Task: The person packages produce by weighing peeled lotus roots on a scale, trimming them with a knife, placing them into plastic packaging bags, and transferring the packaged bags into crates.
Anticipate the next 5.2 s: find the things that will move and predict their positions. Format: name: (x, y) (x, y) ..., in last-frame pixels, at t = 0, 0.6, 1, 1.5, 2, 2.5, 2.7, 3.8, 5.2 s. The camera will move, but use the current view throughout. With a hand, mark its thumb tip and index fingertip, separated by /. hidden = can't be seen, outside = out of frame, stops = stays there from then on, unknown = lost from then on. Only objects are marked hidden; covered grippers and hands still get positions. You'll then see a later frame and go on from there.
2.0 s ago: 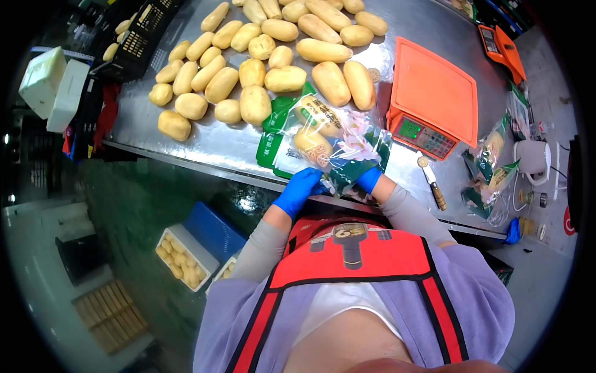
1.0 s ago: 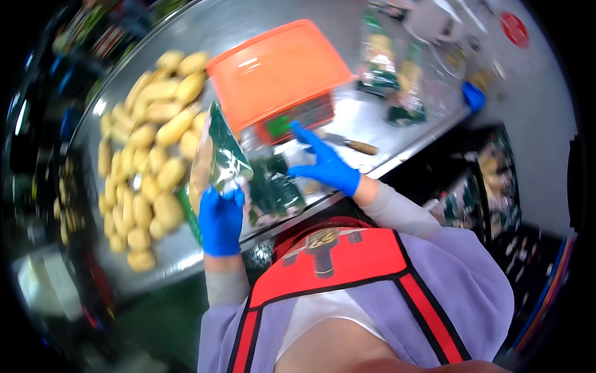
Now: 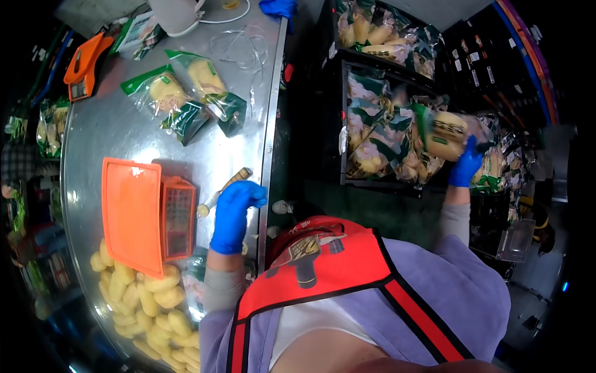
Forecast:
large peeled lotus root: (163, 279) (163, 279) (163, 279) (158, 280) (162, 287) (203, 305) (125, 249) (115, 209) (162, 278)
slender peeled lotus root: (190, 360) (190, 360) (190, 360) (190, 360) (190, 360) (190, 360) (190, 360) (191, 367) (181, 313)
left hand: (247, 191)/(258, 191) (207, 222)/(214, 218) (197, 287)/(201, 281) (234, 352)/(234, 348) (230, 355)/(230, 351) (207, 348)/(191, 350) (224, 357)/(216, 360) outside/(196, 371) (195, 362)/(190, 352)
right hand: (472, 137)/(472, 135) (440, 148)/(444, 149) (336, 91)/(338, 71) (172, 296)/(148, 282) (154, 296)/(158, 299) (189, 312)/(194, 310) (135, 270)/(118, 252) (123, 228)/(107, 204) (188, 338)/(161, 333)

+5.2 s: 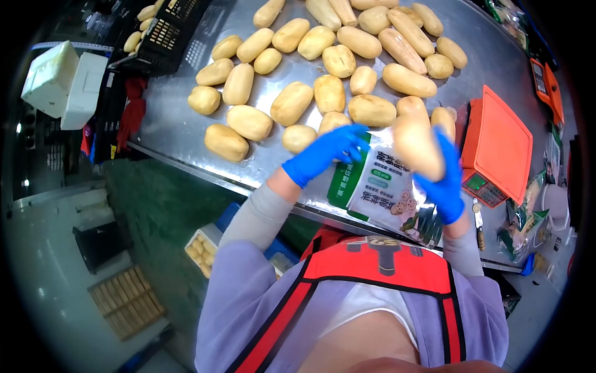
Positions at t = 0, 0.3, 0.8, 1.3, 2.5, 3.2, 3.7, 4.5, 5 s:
slender peeled lotus root: (417, 147) (529, 151) (520, 156) stops
plump peeled lotus root: (250, 122) (250, 122) (252, 122) (246, 119) (508, 148) (506, 152) (505, 149) (401, 149) (387, 128)
left hand: (349, 137)/(358, 131) (235, 99)/(225, 94) (259, 139)/(249, 109) (257, 131)/(234, 115) (391, 199)/(383, 181) (423, 213)/(418, 198) (420, 207)/(415, 204) (412, 226)/(414, 211) (355, 144)/(352, 128)
right hand: (422, 171)/(443, 135) (518, 153)/(534, 159) (514, 158)/(530, 157) (442, 172)/(438, 160) (502, 164)/(524, 157) (521, 206)/(525, 199) (506, 181)/(523, 171) (416, 184)/(425, 151) (400, 160)/(396, 136)

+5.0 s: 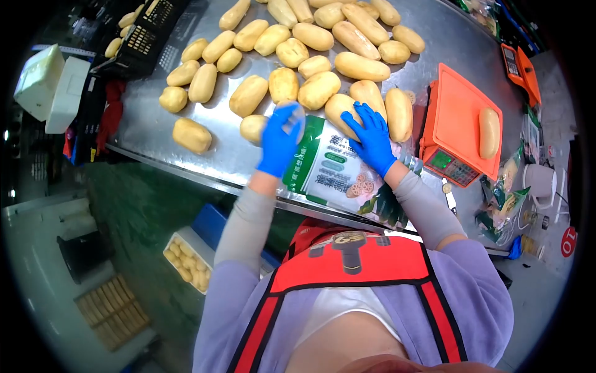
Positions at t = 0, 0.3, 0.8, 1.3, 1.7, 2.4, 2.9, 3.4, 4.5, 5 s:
plump peeled lotus root: (344, 115) (344, 117) (331, 99) (325, 93) stops
blemished peeled lotus root: (319, 90) (325, 88) (308, 84) (360, 121) (414, 158) (418, 179) (416, 172) (413, 183) stops
wooden-handled knife: (451, 199) (451, 199) (451, 199) (451, 199) (451, 199) (450, 204) (449, 208) (446, 215) (438, 224) (438, 221)
left hand: (302, 125)/(298, 110) (323, 107)/(314, 71) (293, 85)/(299, 75) (355, 134)/(343, 96) (416, 181)/(410, 130) (414, 173)/(424, 167) (398, 166)/(421, 161) (402, 183)/(412, 164) (407, 183)/(413, 164) (409, 185)/(412, 162)
right hand: (353, 141)/(345, 116) (354, 138)/(346, 114) (340, 118)/(332, 94) (375, 130)/(386, 92) (434, 150)/(434, 133) (454, 194)/(453, 184) (451, 220)/(449, 218) (455, 238)/(459, 218) (448, 244)/(449, 226) (450, 243)/(448, 225)

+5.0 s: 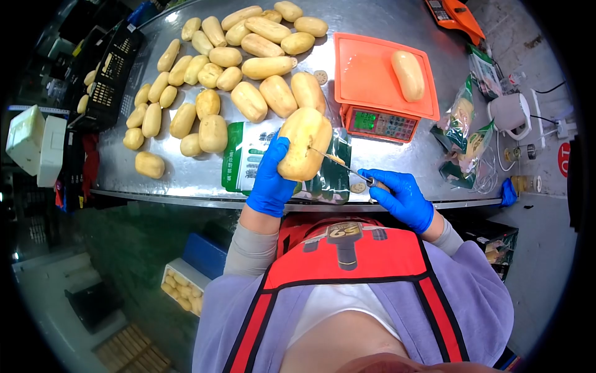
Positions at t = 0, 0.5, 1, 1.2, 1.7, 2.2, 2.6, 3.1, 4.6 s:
blemished peeled lotus root: (304, 144) (301, 146) (298, 146) (298, 146) (297, 148) (294, 151) stops
wooden-handled knife: (355, 173) (354, 178) (354, 170) (349, 173) (353, 174) (347, 174) (344, 181) (386, 139) (350, 173)
left hand: (283, 140)/(297, 123) (278, 142)/(296, 127) (276, 141)/(294, 126) (276, 141)/(295, 128) (275, 143)/(291, 128) (265, 144)/(290, 133) stops
right hand: (373, 191)/(365, 173) (370, 199)/(364, 178) (367, 192)/(363, 173) (365, 195)/(360, 175) (366, 193)/(363, 172) (364, 196)/(357, 176) (360, 199)/(354, 180) (383, 166)/(380, 151) (359, 188)/(353, 170)

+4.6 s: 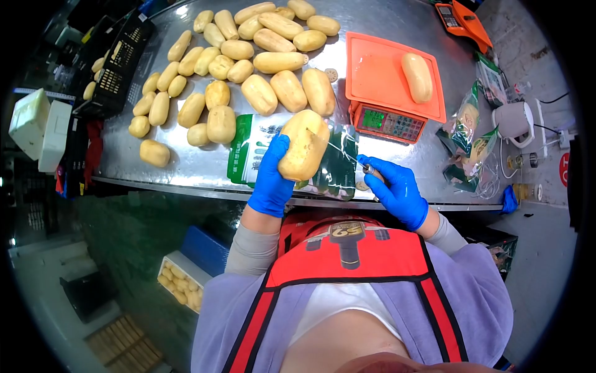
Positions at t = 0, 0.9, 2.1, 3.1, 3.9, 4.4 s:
blemished peeled lotus root: (304, 145) (302, 144) (323, 151) (333, 127) (290, 149) (77, 68)
wooden-handled knife: (361, 165) (356, 167) (384, 167) (393, 176) stops
left hand: (278, 136)/(300, 127) (276, 133)/(299, 124) (301, 136)/(328, 133) (333, 148)/(319, 119) (270, 137)/(295, 134) (94, 75)/(108, 70)
right hand: (368, 182)/(363, 164) (369, 186)/(364, 168) (379, 172)/(383, 146) (365, 124)/(334, 126) (332, 168)/(320, 168) (320, 167)/(313, 168)

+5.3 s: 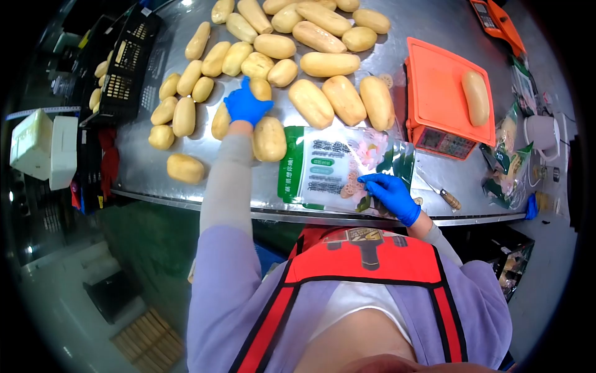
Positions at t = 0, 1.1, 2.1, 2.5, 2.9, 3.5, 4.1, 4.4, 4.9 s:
stubby yellow peeled lotus root: (258, 91) (379, 156) (66, 94) hidden hidden hidden hidden hidden hidden
oval peeled lotus root: (170, 87) (170, 87) (170, 87) (174, 82) (167, 76) (204, 104) (427, 154) (425, 175) (395, 185)
left hand: (272, 102)/(246, 77) (380, 171)/(355, 137) (100, 97)/(103, 87) (177, 88)/(166, 76) (173, 78)/(162, 73) (178, 105)/(209, 86) (385, 189)/(374, 176) (388, 189)/(379, 184) (367, 184)/(367, 182)
right hand: (371, 186)/(364, 183) (396, 162)/(378, 156) (359, 165)/(355, 160) (361, 164)/(358, 161) (361, 165)/(358, 160) (281, 131)/(274, 126) (441, 163)/(426, 156) (440, 179)/(425, 176) (413, 195)/(401, 173)

